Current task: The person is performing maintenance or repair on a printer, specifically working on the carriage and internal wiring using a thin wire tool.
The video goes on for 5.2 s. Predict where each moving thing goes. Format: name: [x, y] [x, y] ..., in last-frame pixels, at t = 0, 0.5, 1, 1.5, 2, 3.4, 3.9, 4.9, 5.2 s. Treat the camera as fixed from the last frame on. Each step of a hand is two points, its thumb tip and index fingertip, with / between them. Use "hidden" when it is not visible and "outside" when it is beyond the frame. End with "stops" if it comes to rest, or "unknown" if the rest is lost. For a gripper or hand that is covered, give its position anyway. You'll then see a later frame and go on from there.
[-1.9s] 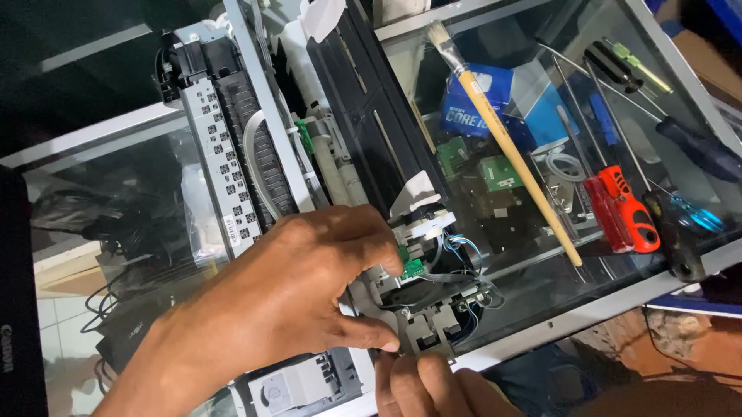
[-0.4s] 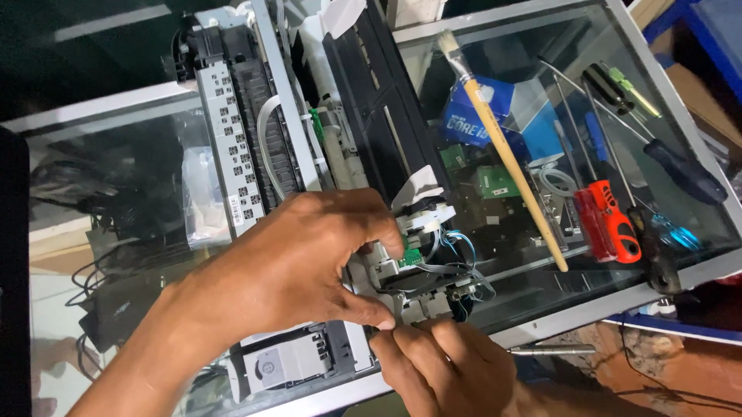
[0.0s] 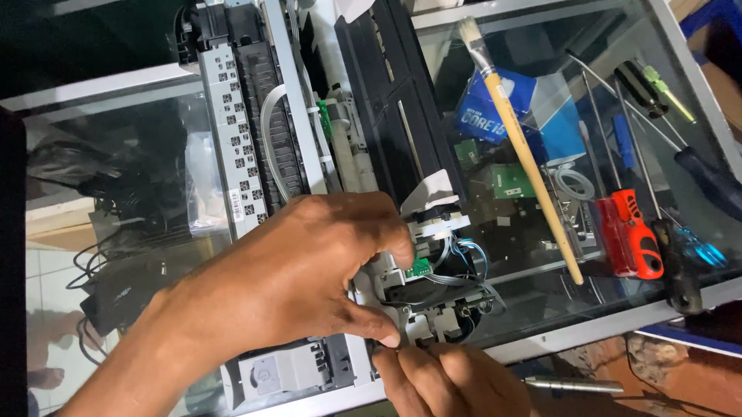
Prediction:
thin wire tool with silver metal handle: [568, 385] [585, 399] [589, 364] [583, 347] [576, 370] [584, 415] [576, 414] outside outside
left hand: [388, 346]/[399, 276] [387, 347]/[398, 279] [385, 318]/[398, 252] [367, 301]/[397, 249] outside/[384, 372] outside/[380, 387] outside/[407, 323] outside/[456, 379] outside/[449, 394]
right hand: [388, 366]/[383, 361] [379, 365]/[379, 352] [398, 341]/[380, 352] [377, 343]/[392, 350] [377, 345]/[391, 354] [383, 363]/[386, 349] [377, 354]/[379, 344] [386, 386]/[389, 369] [437, 401]/[396, 398]

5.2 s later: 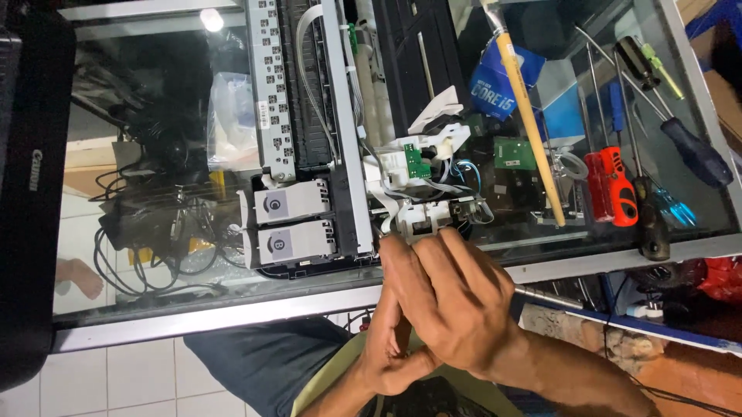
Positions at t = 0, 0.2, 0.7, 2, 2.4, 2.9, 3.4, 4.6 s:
thin wire tool with silver metal handle: [540, 297] [546, 296] [423, 250] [450, 280] [444, 286] [444, 288] [443, 286] [409, 264]
left hand: [430, 349]/[430, 267] [433, 347]/[394, 242] [449, 345]/[393, 255] [430, 365]/[404, 268] [461, 325]/[382, 239] [452, 300]/[387, 226] [460, 297]/[389, 231] [447, 292]/[381, 242]
right hand: [420, 241]/[386, 245] [402, 260]/[391, 241] [434, 259]/[443, 253] [468, 283]/[464, 282] [466, 290]/[460, 291] [466, 289]/[460, 290] [462, 285]/[468, 286] [431, 261]/[432, 253]

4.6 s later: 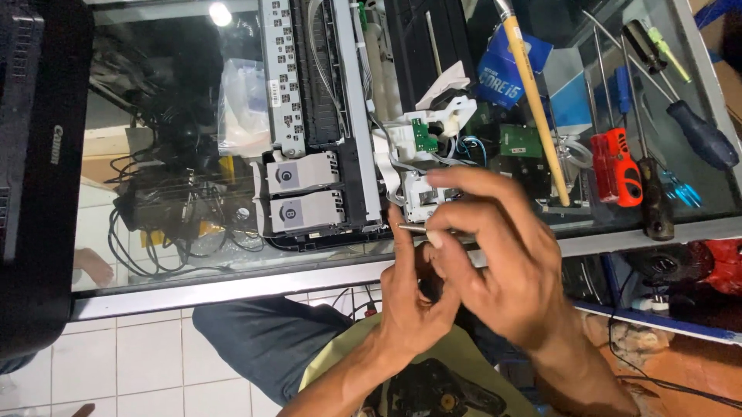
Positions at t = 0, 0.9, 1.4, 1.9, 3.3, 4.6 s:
thin wire tool with silver metal handle: [417, 229] [405, 207] [409, 213] [401, 205] [568, 137] [547, 152]
left hand: [453, 267]/[389, 215] [444, 263]/[389, 216] [452, 264]/[394, 214] [454, 271]/[393, 217] [458, 266]/[393, 214] [456, 272]/[439, 260]
right hand: [439, 226]/[439, 220] [424, 218]/[426, 196] [428, 221]/[423, 195] [416, 211]/[414, 185] [404, 169]/[418, 176] [411, 206]/[392, 175]

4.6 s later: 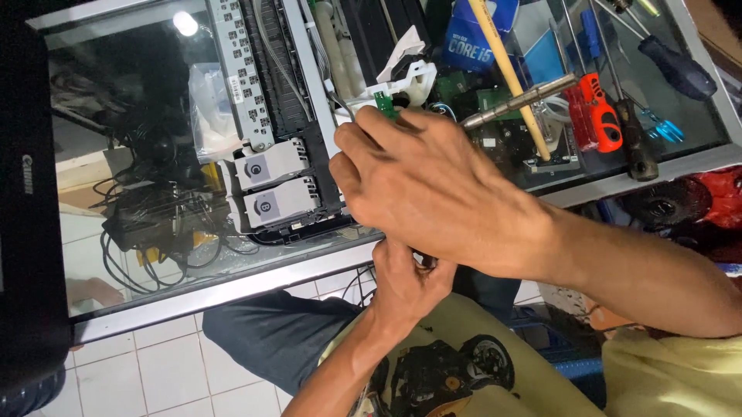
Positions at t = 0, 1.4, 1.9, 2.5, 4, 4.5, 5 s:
thin wire tool with silver metal handle: [510, 105] [526, 174] [531, 191] [536, 186] hidden hidden hidden
left hand: [443, 242]/[424, 232] [445, 260]/[437, 253] [459, 259]/[458, 231] [448, 252]/[436, 256] unknown
right hand: [385, 182]/[359, 153] [392, 201]/[363, 161] [386, 180]/[375, 176] [392, 195]/[379, 173] [387, 256]/[380, 228] [397, 242]/[396, 224] [440, 230]/[428, 231]

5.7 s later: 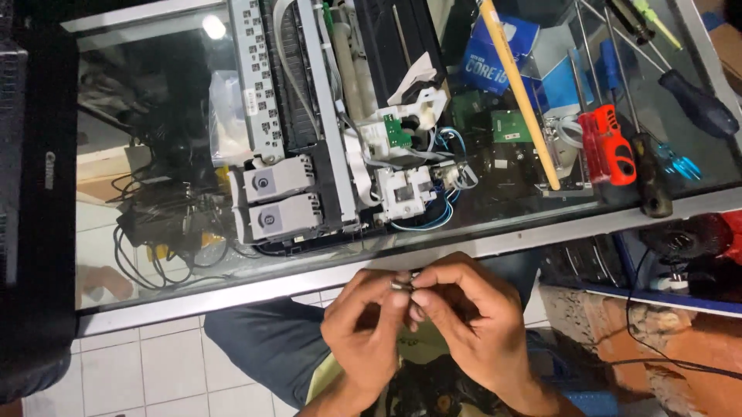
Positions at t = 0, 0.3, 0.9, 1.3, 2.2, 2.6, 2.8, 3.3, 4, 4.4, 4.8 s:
thin wire tool with silver metal handle: [417, 273] [423, 288] [528, 141] [474, 114] [514, 156] stops
small metal tweezers: [401, 286] [394, 309] [407, 277] [404, 276] [421, 292] [431, 263] [409, 256] [369, 219] [364, 192] stops
left hand: [402, 294]/[399, 273] [418, 296]/[411, 282] [410, 279]/[412, 277] [415, 283]/[415, 273] [429, 306]/[423, 315] [340, 175]/[362, 166] [355, 193]/[369, 181] [374, 191]/[378, 177] [370, 188]/[367, 172] [367, 186]/[362, 169] [365, 185]/[360, 168]
right hand: [420, 295]/[418, 284] [434, 292]/[429, 279] [503, 128]/[507, 111] [482, 118]/[475, 106] [426, 296]/[436, 294] [459, 257]/[444, 256] [420, 259]/[425, 257] [377, 226]/[386, 227] [370, 198]/[367, 211] [364, 212]/[362, 209] [359, 210]/[362, 205]

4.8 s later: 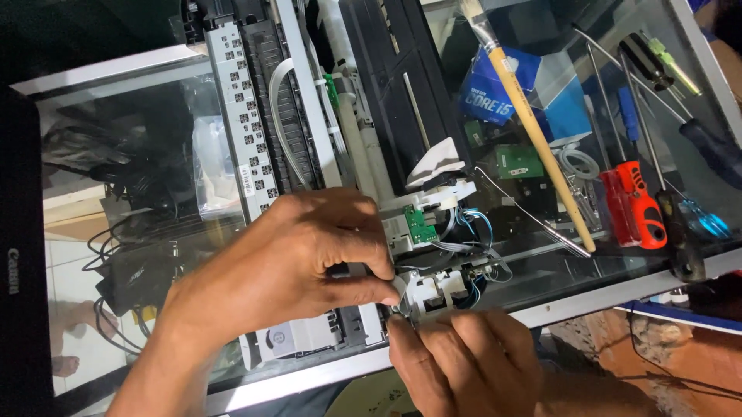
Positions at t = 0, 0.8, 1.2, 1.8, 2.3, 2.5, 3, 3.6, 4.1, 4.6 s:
left hand: [398, 311]/[389, 288] [399, 310]/[387, 286] [402, 304]/[386, 286] [401, 300]/[388, 281] stops
right hand: [393, 343]/[394, 331] [384, 342]/[402, 332] [389, 326]/[406, 326] [400, 326]/[398, 317] [399, 337]/[405, 322] [409, 334]/[411, 331] [399, 331]/[417, 340] [397, 316]/[407, 317] [399, 323]/[406, 326] [402, 333]/[410, 335]

